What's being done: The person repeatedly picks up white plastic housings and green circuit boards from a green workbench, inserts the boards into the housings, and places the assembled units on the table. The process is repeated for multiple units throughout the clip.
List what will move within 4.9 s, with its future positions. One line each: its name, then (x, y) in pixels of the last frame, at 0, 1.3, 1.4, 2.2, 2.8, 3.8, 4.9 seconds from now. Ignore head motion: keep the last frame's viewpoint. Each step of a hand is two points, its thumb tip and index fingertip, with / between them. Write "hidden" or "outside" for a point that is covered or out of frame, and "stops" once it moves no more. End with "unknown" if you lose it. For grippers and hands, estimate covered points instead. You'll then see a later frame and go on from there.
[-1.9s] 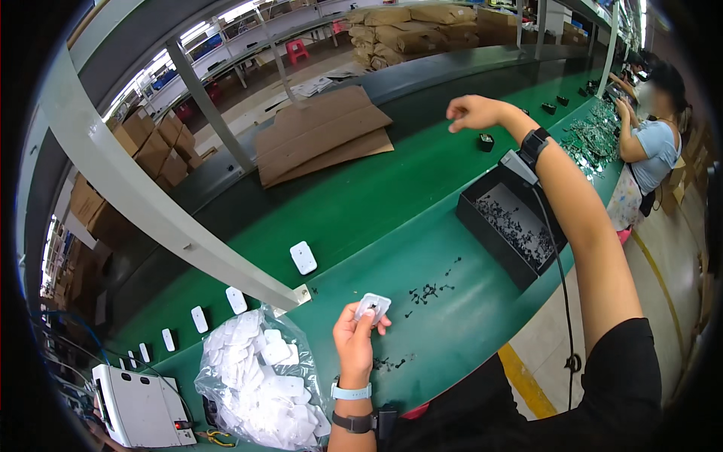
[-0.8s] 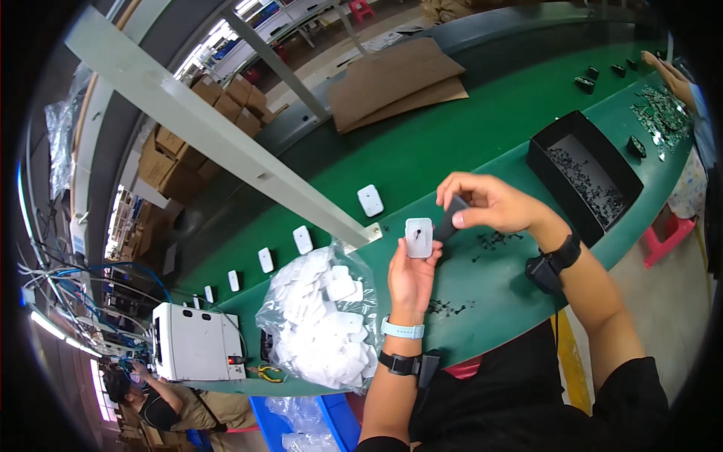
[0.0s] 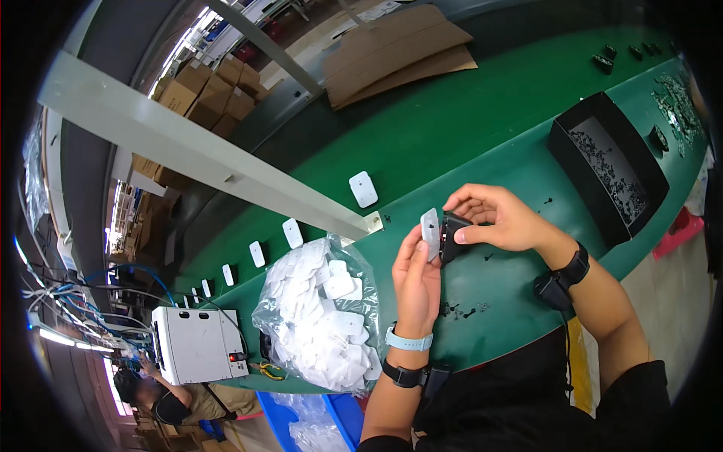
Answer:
white plastic cover: (430, 234) (415, 237) (416, 236) (424, 236) (433, 236) (431, 245) (389, 185)
black housing with circuit board: (453, 236) (458, 236) (458, 236) (464, 250) (452, 236) (450, 234) hidden
left hand: (418, 241)/(422, 220) (402, 244)/(415, 224) (403, 243)/(415, 224) (411, 240)/(421, 222) (428, 247)/(431, 227) (448, 246)/(424, 231) (366, 283)/(360, 266)
right hand: (459, 240)/(449, 211) (468, 256)/(453, 235) (468, 256)/(454, 235) (474, 264)/(464, 228) (458, 240)/(457, 216) (449, 240)/(442, 216) (457, 244)/(454, 242)

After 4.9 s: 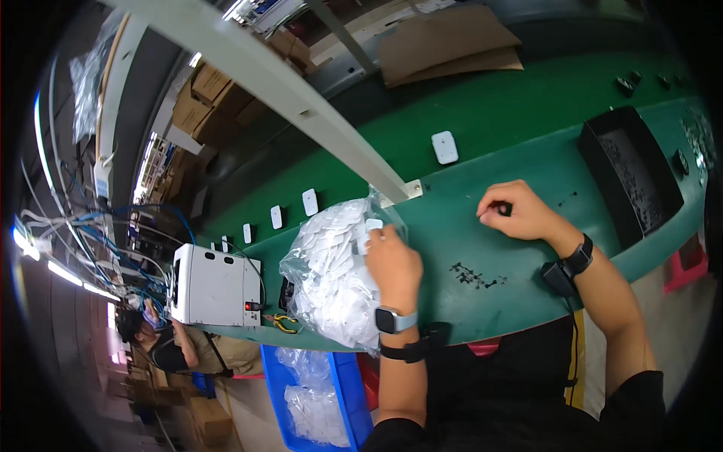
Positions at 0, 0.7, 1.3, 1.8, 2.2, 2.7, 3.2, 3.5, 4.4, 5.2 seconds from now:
white plastic cover: hidden (370, 227) (430, 201) (446, 208) (449, 207) (455, 206) (453, 206) (458, 206) (475, 200) (463, 211)
left hand: (396, 247)/(393, 230) (365, 242)/(359, 234) (432, 196)/(425, 185) (445, 203)/(440, 193) (449, 203)/(449, 191) (454, 200)/(456, 190) (452, 201)/(455, 191) (460, 205)/(462, 193) (476, 211)/(475, 191) (462, 207)/(464, 200)
right hand: (486, 218)/(484, 215) (476, 274)/(469, 272) (470, 275)/(466, 273) (476, 248)/(473, 245) (484, 204)/(478, 200) (485, 198)/(485, 192) (487, 202)/(485, 194) (491, 198)/(490, 190) (492, 204)/(496, 196) (503, 156)/(506, 148)

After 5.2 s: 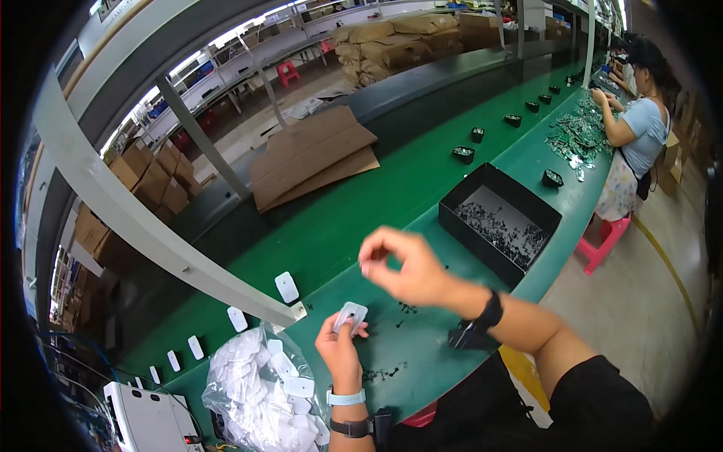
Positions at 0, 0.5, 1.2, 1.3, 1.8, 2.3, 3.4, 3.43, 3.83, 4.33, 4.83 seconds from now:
white plastic cover: (350, 318) (347, 318) (330, 309) (329, 309) (343, 309) (356, 305) (354, 310) (354, 310) (354, 311) stops
black housing with circuit board: (463, 154) (458, 154) (362, 304) (360, 305) (367, 306) (368, 308) (365, 310) stops
small black plastic pin: (350, 315) (348, 315) (328, 307) (328, 308) (342, 308) hidden hidden hidden hidden hidden hidden
left hand: (348, 315)/(348, 308) (345, 319)/(345, 309) (318, 316)/(330, 302) (316, 316)/(328, 303) (336, 315)/(337, 299) (359, 319)/(354, 303) (365, 325)/(349, 303) stops
right hand: (365, 269)/(366, 262) (464, 162)/(452, 157) (377, 303)/(364, 295) (374, 311)/(358, 295) (375, 311)/(361, 290) (375, 310)/(365, 294) (371, 310)/(363, 295) (371, 310)/(363, 295) (371, 308)/(364, 297) (372, 310)/(368, 300) (373, 311)/(369, 301)

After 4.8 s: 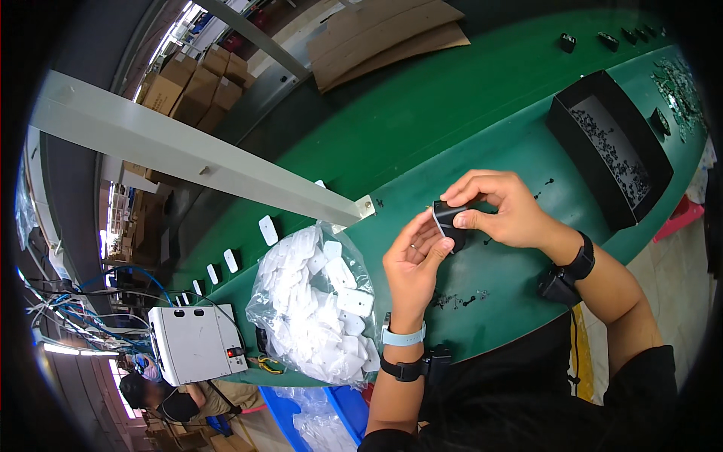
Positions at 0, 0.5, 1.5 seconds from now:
white plastic cover: (438, 223) (435, 221) (408, 150)
black housing with circuit board: (453, 224) (445, 207) hidden
left hand: (449, 240)/(430, 208) (446, 233)/(419, 215) (425, 217)/(406, 205)
right hand: (458, 221)/(455, 208) (452, 225)/(445, 200) (412, 151)/(403, 137)

